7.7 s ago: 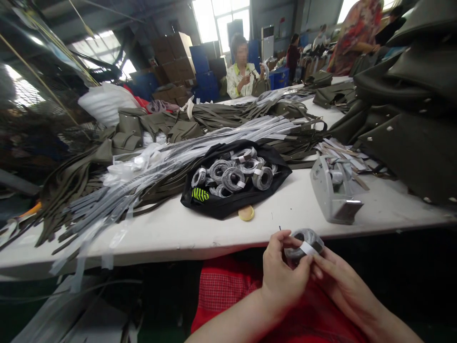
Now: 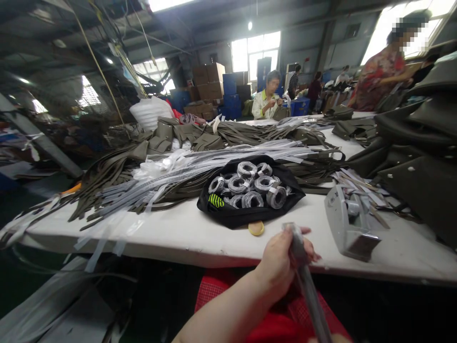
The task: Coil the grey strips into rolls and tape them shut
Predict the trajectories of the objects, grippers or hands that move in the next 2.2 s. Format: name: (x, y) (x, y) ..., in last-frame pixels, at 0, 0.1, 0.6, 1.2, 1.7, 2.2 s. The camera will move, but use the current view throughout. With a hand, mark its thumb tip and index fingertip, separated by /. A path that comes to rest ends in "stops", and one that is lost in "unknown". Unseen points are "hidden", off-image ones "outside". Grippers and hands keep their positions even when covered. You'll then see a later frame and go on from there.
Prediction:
grey strip coil: (297, 246) (284, 237) (315, 277) (308, 271) (310, 257) (318, 263)
left hand: (290, 227)/(312, 242) (301, 240)/(305, 254) (301, 243)/(318, 290) (337, 301)/(309, 286) (318, 256)/(322, 256) (339, 280)/(338, 273)

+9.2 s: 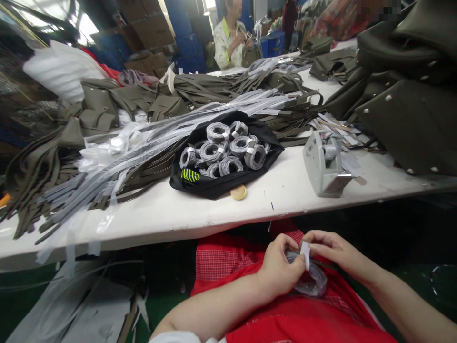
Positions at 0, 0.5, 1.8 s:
grey strip coil: (308, 274) (309, 277) (299, 251)
white paper strip: (305, 253) (303, 260) (301, 244)
left hand: (302, 259)/(296, 254) (307, 265)/(299, 255) (301, 231)/(295, 233)
right hand: (307, 246)/(304, 250) (306, 255)/(307, 262) (343, 197)/(342, 207)

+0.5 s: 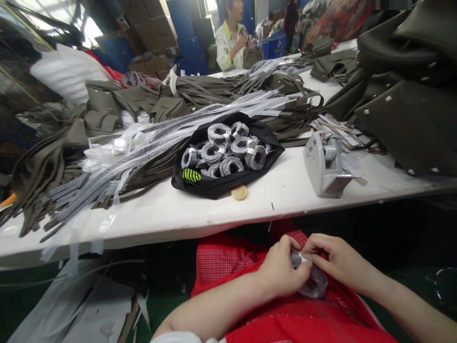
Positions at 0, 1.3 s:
grey strip coil: (309, 276) (299, 250)
white paper strip: (303, 259) (302, 244)
left hand: (307, 265)/(300, 255) (302, 231)/(295, 233)
right hand: (306, 255)/(307, 261) (343, 197)/(342, 207)

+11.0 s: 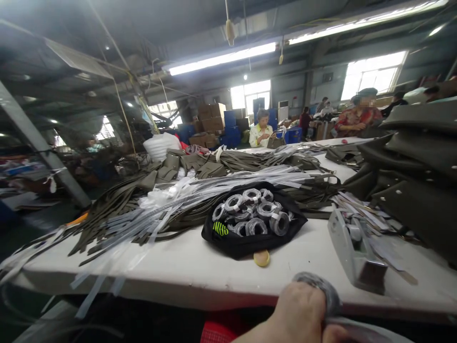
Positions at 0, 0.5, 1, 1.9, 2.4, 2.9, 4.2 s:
grey strip coil: (318, 295) (310, 295) (322, 304) (333, 303) (337, 308) (328, 306) hidden
left hand: (338, 322)/(328, 318) (290, 256)/(313, 293) (336, 311)/(330, 325) (315, 276)/(337, 308) (318, 284)/(329, 299) (321, 285)/(322, 288) unknown

